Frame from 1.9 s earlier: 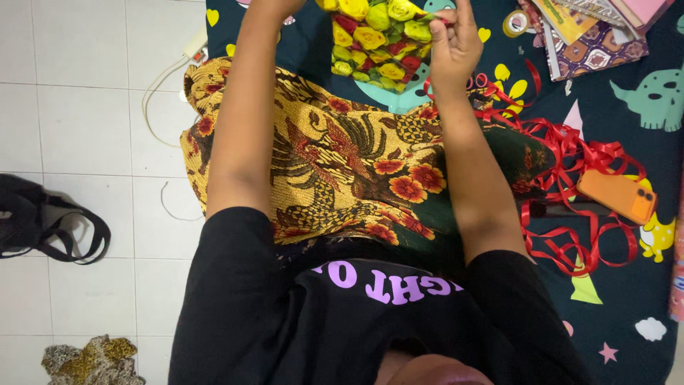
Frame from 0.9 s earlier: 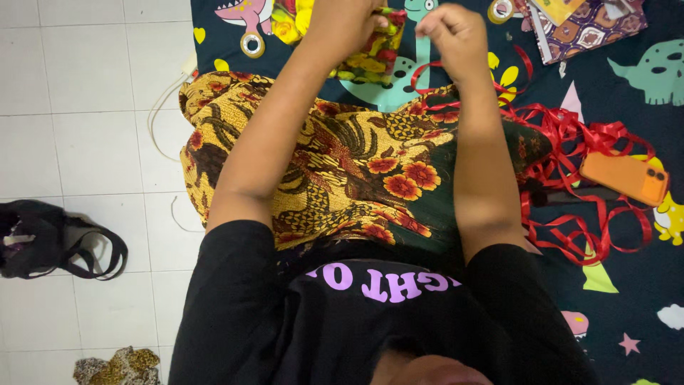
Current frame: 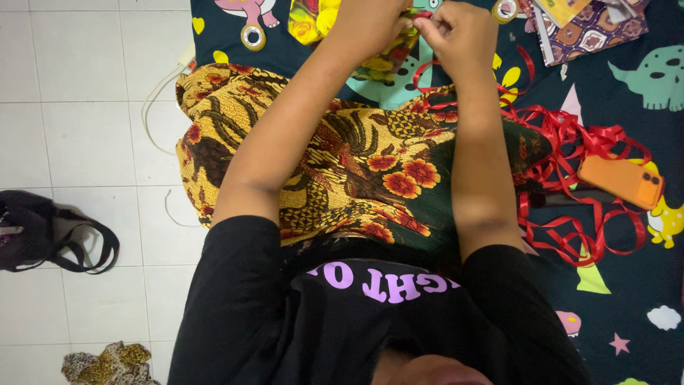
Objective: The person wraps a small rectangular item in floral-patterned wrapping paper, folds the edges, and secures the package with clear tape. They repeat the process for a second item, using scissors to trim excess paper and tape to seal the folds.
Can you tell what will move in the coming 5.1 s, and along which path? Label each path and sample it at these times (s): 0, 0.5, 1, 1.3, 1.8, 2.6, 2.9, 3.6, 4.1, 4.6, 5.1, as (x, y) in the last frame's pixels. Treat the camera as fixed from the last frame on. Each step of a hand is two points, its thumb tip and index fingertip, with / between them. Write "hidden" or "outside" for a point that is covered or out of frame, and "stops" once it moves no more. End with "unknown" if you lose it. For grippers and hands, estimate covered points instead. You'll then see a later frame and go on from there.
flat package in yellow and red floral paper: (363, 37) (364, 34) (361, 36) (360, 34) (362, 34) (364, 35) (364, 34) (385, 29) (396, 52) (391, 60) (409, 32)
right hand: (421, 24)/(436, 26) (439, 17)/(428, 17) (419, 21)/(423, 3) (426, 19)/(417, 15) (418, 29)/(420, 20) (417, 21)/(412, 9) (416, 23)/outside (447, 1)/outside (437, 24)/(446, 0) (442, 13)/(444, 15) outside

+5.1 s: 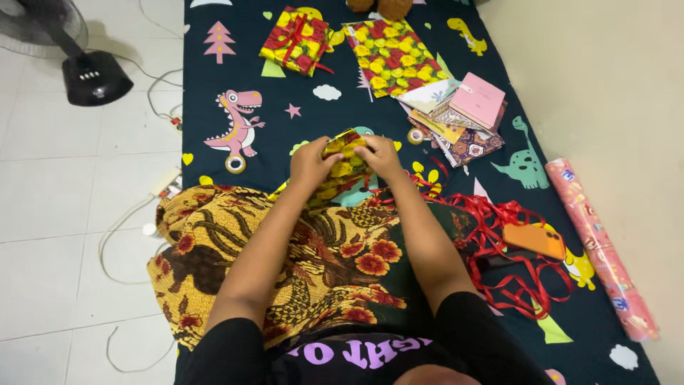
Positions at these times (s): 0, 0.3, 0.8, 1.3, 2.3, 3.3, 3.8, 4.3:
flat package in yellow and red floral paper: (338, 167) (336, 169) (327, 177) (328, 181) stops
left hand: (344, 156)/(332, 145) (340, 159)/(327, 146) (328, 156)/(322, 149) (325, 161)/(327, 153) (321, 171)/(330, 163) (323, 166)/(328, 156) (330, 166)/(329, 157) (329, 169)/(317, 155)
right hand: (356, 146)/(354, 139) (353, 145)/(351, 143) (344, 150)/(338, 140) (344, 156)/(339, 146) (346, 162)/(337, 155) (342, 158)/(336, 159) (342, 155)/(340, 159) (347, 162)/(344, 148)

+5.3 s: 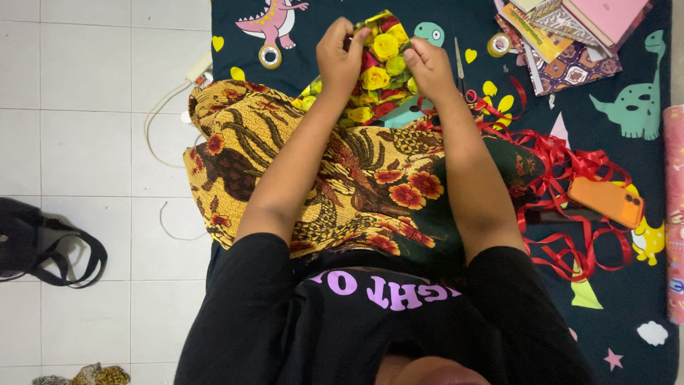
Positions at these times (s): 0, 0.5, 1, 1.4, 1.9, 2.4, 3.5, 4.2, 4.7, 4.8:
flat package in yellow and red floral paper: (372, 75) (371, 71) (368, 75) (362, 79) (360, 80) (378, 72) (362, 57) (395, 39) stops
left hand: (367, 27)/(352, 36) (376, 39)/(360, 25) (367, 48)/(361, 37) (349, 64)/(342, 58) (368, 28)/(356, 30) (371, 31)/(365, 25) (331, 19)/(331, 12) (372, 4)/outside (370, 1)/(360, 7) (369, 2)/(363, 7)
right hand: (402, 53)/(406, 52) (402, 48)/(412, 52) (403, 57)/(404, 53) (397, 58)/(396, 53) (386, 59)/(390, 53) (407, 55)/(412, 46) (415, 47)/(415, 33) (402, 12)/outside (405, 5)/outside (405, 5)/outside

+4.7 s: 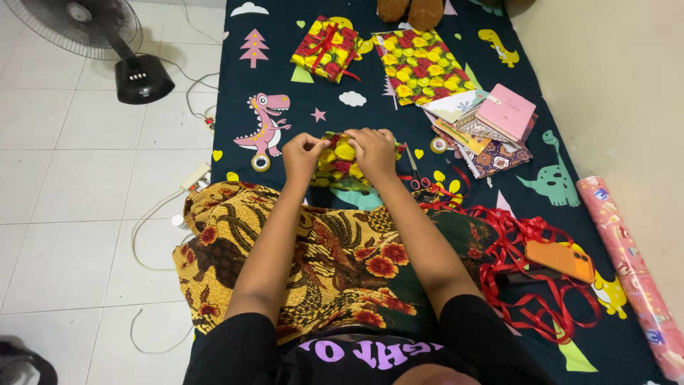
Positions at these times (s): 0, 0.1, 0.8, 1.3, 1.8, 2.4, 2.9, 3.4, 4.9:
flat package in yellow and red floral paper: (344, 160) (344, 160) (348, 159) (351, 161) (351, 171) (350, 170) (348, 161) (347, 162) (348, 174)
left hand: (326, 141)/(320, 145) (326, 142)/(322, 146) (325, 141)/(333, 143) (328, 150)/(328, 149) (334, 153)/(328, 152) (335, 158)/(332, 157) (330, 159)/(335, 151) (334, 164)/(329, 149) (337, 167)/(329, 158)
right hand: (349, 141)/(347, 133) (349, 141)/(347, 133) (350, 137)/(346, 130) (349, 141)/(346, 135) (347, 149)/(343, 144) (347, 147)/(343, 143) (346, 137)/(341, 132) (342, 138)/(338, 132) (337, 157)/(343, 154)

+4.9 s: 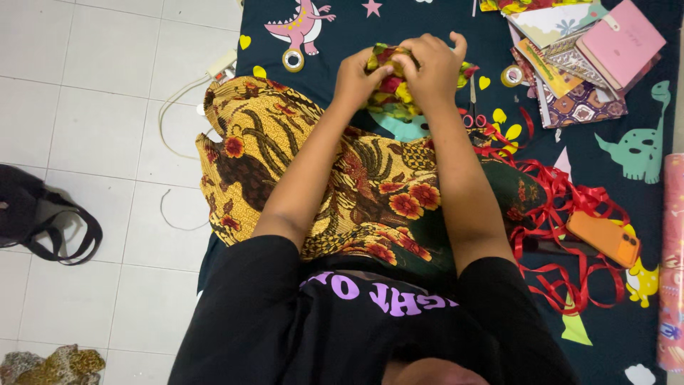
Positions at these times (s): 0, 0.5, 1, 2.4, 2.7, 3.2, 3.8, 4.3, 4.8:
flat package in yellow and red floral paper: (404, 79) (381, 74) (379, 72) (397, 66) stops
left hand: (392, 66)/(383, 50) (354, 63)/(352, 60) (346, 74)/(349, 73) (365, 98)/(365, 94) (371, 99)/(369, 100) (371, 99)/(369, 101) (368, 100)/(369, 99) (365, 96)/(364, 99) (364, 91)/(362, 79)
right hand: (396, 52)/(405, 49) (407, 65)/(431, 33) (368, 100)/(376, 72) (423, 80)/(443, 58) (393, 95)/(395, 88) (381, 104)/(385, 98) (381, 101)/(381, 93) (383, 97)/(384, 91) (381, 95)/(384, 89)

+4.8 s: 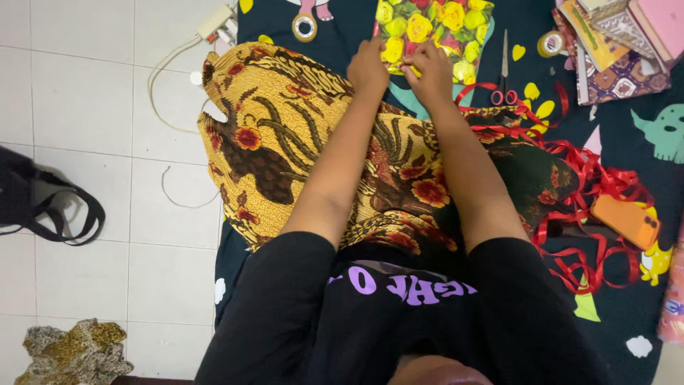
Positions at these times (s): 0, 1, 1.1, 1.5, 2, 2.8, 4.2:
flat package in yellow and red floral paper: (432, 35) outside stops
roll of clear tape: (305, 28) outside outside (470, 11) (498, 16) (496, 6) outside
left hand: (382, 62)/(381, 47) (365, 8)/outside (363, 10)/(356, 2) (459, 35)/outside (473, 19)/outside (489, 16)/outside outside
right hand: (402, 70)/(406, 62) outside outside (452, 1)/outside outside outside outside

